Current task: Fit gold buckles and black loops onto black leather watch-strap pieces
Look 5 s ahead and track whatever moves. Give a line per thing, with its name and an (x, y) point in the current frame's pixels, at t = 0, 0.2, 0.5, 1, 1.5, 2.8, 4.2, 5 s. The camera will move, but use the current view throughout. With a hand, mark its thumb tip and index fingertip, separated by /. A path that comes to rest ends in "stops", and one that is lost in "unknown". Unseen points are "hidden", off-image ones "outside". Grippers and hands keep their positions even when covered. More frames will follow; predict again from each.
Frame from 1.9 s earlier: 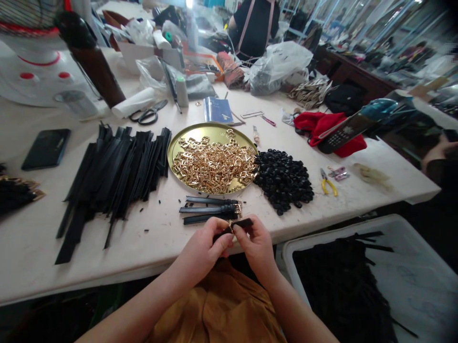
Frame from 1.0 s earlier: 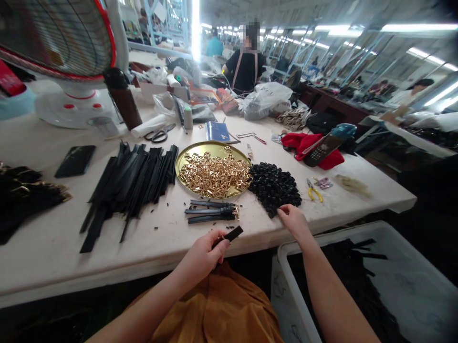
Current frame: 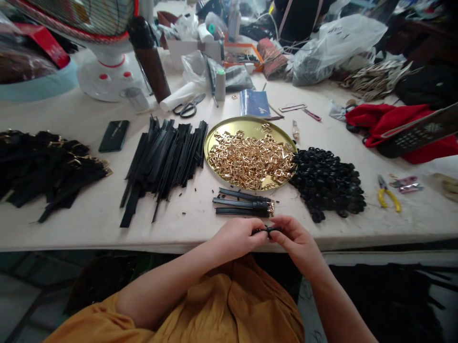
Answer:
black leather strap piece: (265, 230) (264, 229) (268, 232) (267, 254) (260, 246) (244, 201) stops
black leather strap piece: hidden hidden hidden hidden hidden hidden (235, 241) (244, 254)
gold buckle: hidden (261, 230) (260, 234) (270, 242) (280, 249) (272, 210) hidden hidden
small black loop: (270, 229) (270, 230) (266, 235) (271, 265) hidden hidden hidden hidden
left hand: (265, 233)/(265, 238) (261, 236)/(266, 225) (260, 239)/(260, 230) (264, 263)/(257, 257) (264, 265)/(262, 253) (216, 185)/(216, 183) (257, 227)/(265, 228) (262, 239)/(270, 233)
right hand: (273, 231)/(274, 225) (271, 231)/(270, 228) (284, 234)/(271, 235) (272, 259)/(264, 262) (267, 248)/(269, 241) (265, 211)/(269, 195) (280, 221)/(282, 232) (305, 203)/(309, 206)

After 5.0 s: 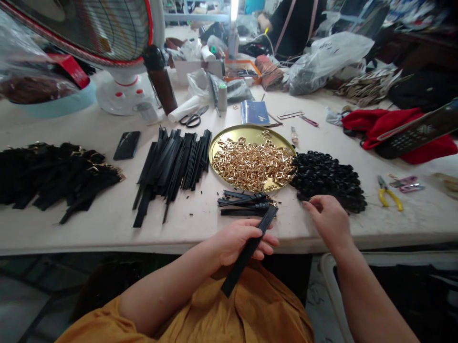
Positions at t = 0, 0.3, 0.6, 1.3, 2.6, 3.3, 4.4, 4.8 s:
black leather strap piece: (250, 249) (252, 237) (251, 233) (251, 238) (265, 233) (270, 233) (222, 205) (235, 214)
small black loop: (303, 200) (281, 212) (277, 219) (270, 234) (290, 213) stops
small black loop: hidden hidden hidden hidden hidden (319, 208) (263, 226) (252, 211)
left hand: (266, 234)/(273, 229) (264, 231)/(269, 235) (255, 235)/(258, 246) (258, 240)/(254, 250) (271, 236)/(268, 246) (277, 235)/(274, 244) (227, 206)/(232, 212) (235, 218)/(239, 227)
right hand: (307, 202)/(310, 205) (287, 213)/(282, 205) (280, 221)/(278, 214) (269, 237)/(267, 231) (313, 217)/(311, 216) (323, 209)/(320, 211) (264, 226)/(261, 222) (252, 215)/(250, 212)

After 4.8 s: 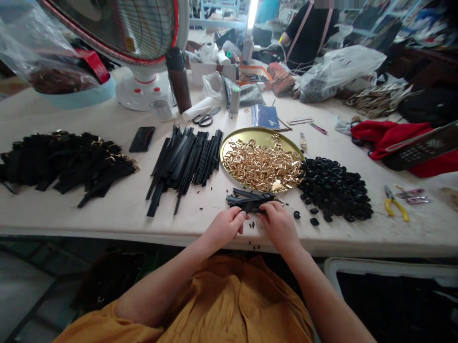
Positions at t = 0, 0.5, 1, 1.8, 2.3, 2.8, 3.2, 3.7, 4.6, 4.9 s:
black leather strap piece: (245, 210) (254, 216) (259, 215) (260, 227) (252, 235) (264, 233) (268, 224) (251, 198) (260, 206) (261, 214)
gold buckle: hidden hidden hidden hidden hidden hidden hidden (272, 180) (271, 213) (271, 221)
small black loop: (260, 209) (269, 212) (272, 213) (274, 222) (268, 232) (269, 232) (264, 225) hidden hidden hidden
left hand: (246, 213)/(248, 222) (256, 220)/(258, 228) (260, 218)/(261, 227) (263, 229)/(261, 240) (258, 236)/(252, 244) (267, 236)/(265, 245) (266, 229)/(269, 213) (253, 200)/(252, 208) (266, 213)/(264, 216) (267, 219)/(264, 226)
right hand: (260, 212)/(258, 209) (271, 214)/(271, 211) (276, 215)/(271, 206) (275, 225)/(276, 220) (268, 235)/(269, 233) (273, 233)/(271, 233) (271, 223)/(265, 226) (271, 177)/(272, 181) (271, 226)/(268, 226) (272, 224)/(271, 218)

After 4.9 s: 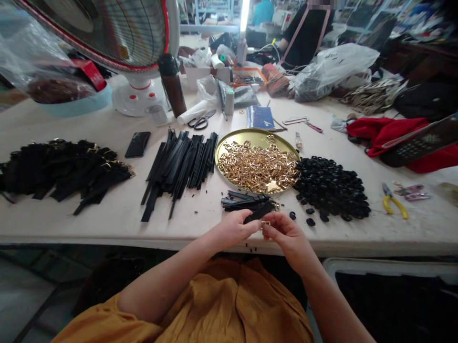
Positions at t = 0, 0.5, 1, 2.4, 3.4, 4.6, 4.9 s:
black leather strap piece: (253, 216) (262, 219) (260, 223) (262, 234) (268, 229) (270, 230) (267, 234)
gold buckle: (264, 224) (259, 221) (261, 228) (258, 235) (265, 227) hidden hidden
small black loop: (311, 222) (311, 222) (311, 222) (311, 222) (311, 222) (289, 226) (281, 231)
left hand: (259, 222)/(258, 229) (260, 226)/(262, 230) (261, 226)/(255, 236) (259, 236)/(258, 248) (274, 235)/(270, 227) (272, 234)/(276, 237) (269, 236)/(270, 244)
right hand: (264, 226)/(265, 221) (263, 221)/(260, 217) (268, 220)/(268, 228) (268, 230)/(265, 235) (274, 234)/(271, 233) (287, 230)/(290, 229) (282, 232)/(283, 230)

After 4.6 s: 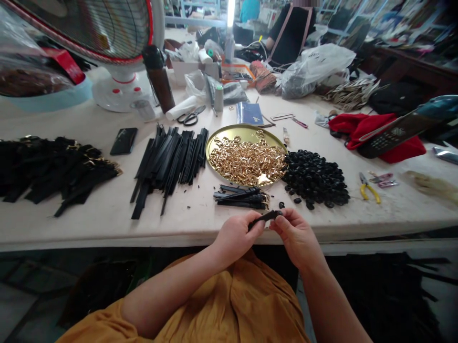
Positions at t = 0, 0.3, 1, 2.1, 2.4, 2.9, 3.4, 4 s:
black leather strap piece: (260, 219) (258, 223) (261, 226) (259, 223) (262, 227) (267, 232) (267, 237) (267, 238)
gold buckle: hidden hidden hidden (254, 223) (253, 224) (259, 228) (265, 232) (259, 229)
small black loop: (278, 213) (271, 219) (272, 223) (260, 223) hidden hidden hidden hidden
left hand: (262, 222)/(266, 225) (259, 225)/(261, 232) (263, 228)/(267, 234) (255, 228)/(258, 213) (256, 229)/(259, 215) (263, 237)/(269, 231) (259, 237)/(266, 234) (258, 235)/(263, 221)
right hand: (276, 217)/(279, 216) (272, 220)/(272, 218) (272, 221)/(266, 218) (259, 226)/(261, 223) (261, 231)/(263, 227) (265, 233)/(267, 230) (265, 242)/(269, 237) (264, 241)/(265, 236)

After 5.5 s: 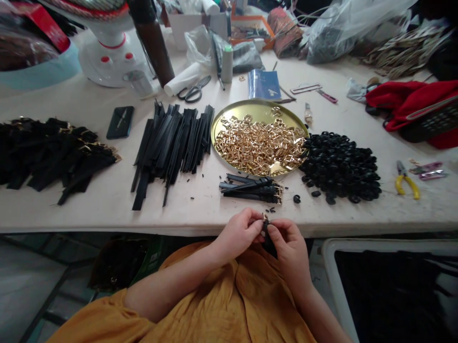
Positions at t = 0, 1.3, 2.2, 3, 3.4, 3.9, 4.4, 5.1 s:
black leather strap piece: (268, 236) (266, 247) (258, 252) (251, 283) (253, 280) (249, 280) (246, 278) (246, 274)
gold buckle: (266, 217) (282, 243) (276, 260) (272, 277) (270, 285) (269, 283) (269, 281) hidden
small black loop: hidden (265, 249) (255, 251) (251, 283) (249, 281) (249, 279) (248, 277) (250, 274)
left hand: (264, 223)/(265, 222) (263, 251)/(266, 246) (254, 257)/(254, 255) (252, 288)/(249, 288) (250, 284)/(249, 288) (249, 281)/(246, 283) (247, 274)/(244, 273) (248, 282)/(248, 274)
right hand: (272, 228)/(271, 224) (269, 244)/(267, 236) (261, 254)/(260, 254) (256, 286)/(252, 289) (255, 279)/(252, 274) (252, 284)/(243, 276) (254, 276)/(248, 265) (255, 272)/(252, 262)

